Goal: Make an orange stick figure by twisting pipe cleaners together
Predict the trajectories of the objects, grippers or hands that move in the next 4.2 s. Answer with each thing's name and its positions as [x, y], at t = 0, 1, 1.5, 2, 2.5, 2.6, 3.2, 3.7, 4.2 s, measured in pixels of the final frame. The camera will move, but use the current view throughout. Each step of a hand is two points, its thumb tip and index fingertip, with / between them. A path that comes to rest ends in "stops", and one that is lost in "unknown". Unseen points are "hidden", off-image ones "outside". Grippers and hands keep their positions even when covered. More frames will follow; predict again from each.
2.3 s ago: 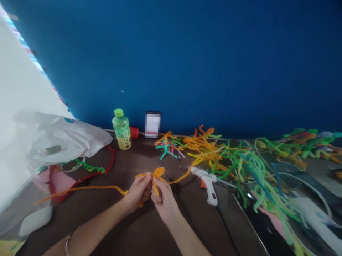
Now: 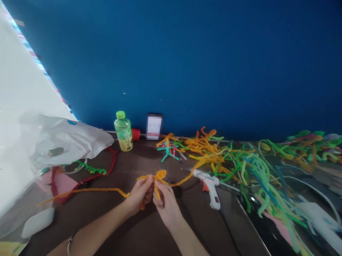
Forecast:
left hand: [152, 176]/[153, 185] [151, 176]/[150, 187] [152, 176]/[152, 186] [152, 176]/[153, 187] [152, 177]/[152, 187] [152, 176]/[153, 186] [155, 180]/[155, 184] [156, 182]/[158, 182] [155, 182]/[159, 182]

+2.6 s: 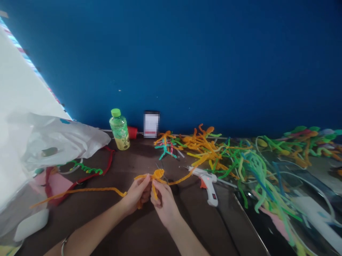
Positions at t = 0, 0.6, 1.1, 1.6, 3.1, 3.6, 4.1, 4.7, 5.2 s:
orange pipe cleaner stick figure: [153, 177] [154, 176] [154, 177] [154, 177] [152, 178] [152, 178] [147, 172] [147, 173] [149, 175]
left hand: [149, 175]/[150, 185] [152, 179]/[152, 183] [153, 180]/[156, 181] [152, 180]/[156, 181] [148, 175]/[141, 188] [148, 175]/[142, 188] [148, 175]/[149, 174] [145, 173]/[146, 173] [148, 176]/[149, 173]
right hand: [154, 181]/[157, 190] [155, 180]/[158, 188] [156, 178]/[160, 185] [155, 180]/[159, 186] [153, 182]/[157, 191] [153, 181]/[157, 190] [162, 175]/[158, 176] [157, 179]/[157, 178] [153, 183]/[152, 179]

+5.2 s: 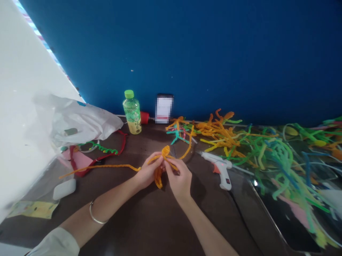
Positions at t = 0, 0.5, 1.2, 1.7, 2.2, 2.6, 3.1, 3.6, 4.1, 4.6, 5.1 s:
left hand: [162, 157]/[163, 156] [165, 161]/[167, 158] [165, 162]/[166, 157] [164, 159]/[164, 158] [162, 157]/[165, 153] [161, 156]/[162, 152] [159, 153]/[160, 147] [158, 152]/[161, 149] [160, 154]/[160, 151] [161, 156]/[162, 147] [160, 156]/[161, 151]

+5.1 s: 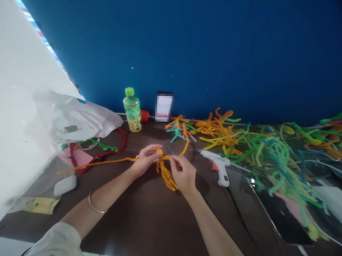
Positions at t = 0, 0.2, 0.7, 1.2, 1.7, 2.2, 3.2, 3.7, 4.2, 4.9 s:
left hand: [160, 154]/[161, 148] [162, 158]/[162, 151] [162, 158]/[161, 149] [161, 157]/[159, 148] [161, 155]/[159, 148] [162, 156]/[160, 149] [161, 161]/[162, 148] [158, 153]/[156, 144] [159, 153]/[156, 145] [160, 155]/[158, 147]
right hand: [172, 159]/[170, 158] [173, 158]/[172, 158] [177, 158]/[174, 154] [173, 158]/[170, 156] [171, 164]/[166, 160] [168, 161]/[165, 160] [162, 150]/[165, 152] [163, 154]/[162, 154] [168, 159]/[164, 158] [166, 151]/[165, 153]

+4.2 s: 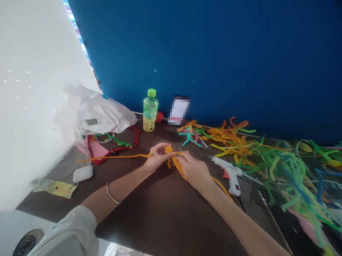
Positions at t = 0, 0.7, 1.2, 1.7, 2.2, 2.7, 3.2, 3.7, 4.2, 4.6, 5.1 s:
left hand: [174, 154]/[170, 146] [175, 157]/[172, 148] [177, 161]/[175, 151] [173, 154]/[170, 146] [174, 153]/[169, 146] [175, 154]/[170, 147] [177, 160]/[173, 152] [175, 157]/[171, 149] stops
right hand: [182, 162]/[177, 160] [181, 154]/[180, 155] [179, 155]/[180, 156] [178, 158]/[175, 158] [183, 159]/[178, 157] [180, 155]/[178, 155] [181, 153]/[181, 156] [179, 156]/[177, 157] [179, 159]/[174, 161] [186, 162]/[177, 158] [182, 154]/[179, 156]

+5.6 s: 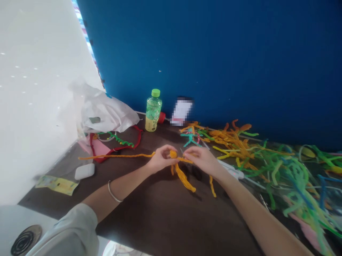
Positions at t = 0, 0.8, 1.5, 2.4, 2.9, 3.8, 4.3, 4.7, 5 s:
orange pipe cleaner stick figure: [174, 158] [170, 154] [172, 157] [169, 155] [169, 155] [170, 158] [167, 156] [168, 158] [169, 159]
left hand: [179, 161]/[175, 152] [177, 155]/[171, 149] [178, 157]/[173, 151] [177, 155]/[169, 151] [177, 156]/[170, 152] [179, 160]/[170, 156] [176, 155]/[168, 154] [177, 157]/[170, 156] [177, 158]/[171, 158]
right hand: [184, 154]/[184, 156] [182, 161]/[178, 161] [184, 155]/[181, 157] [180, 158]/[176, 159] [184, 160]/[179, 158] [181, 156]/[180, 160] [183, 162]/[179, 161] [184, 159]/[181, 159] [184, 156]/[183, 157]

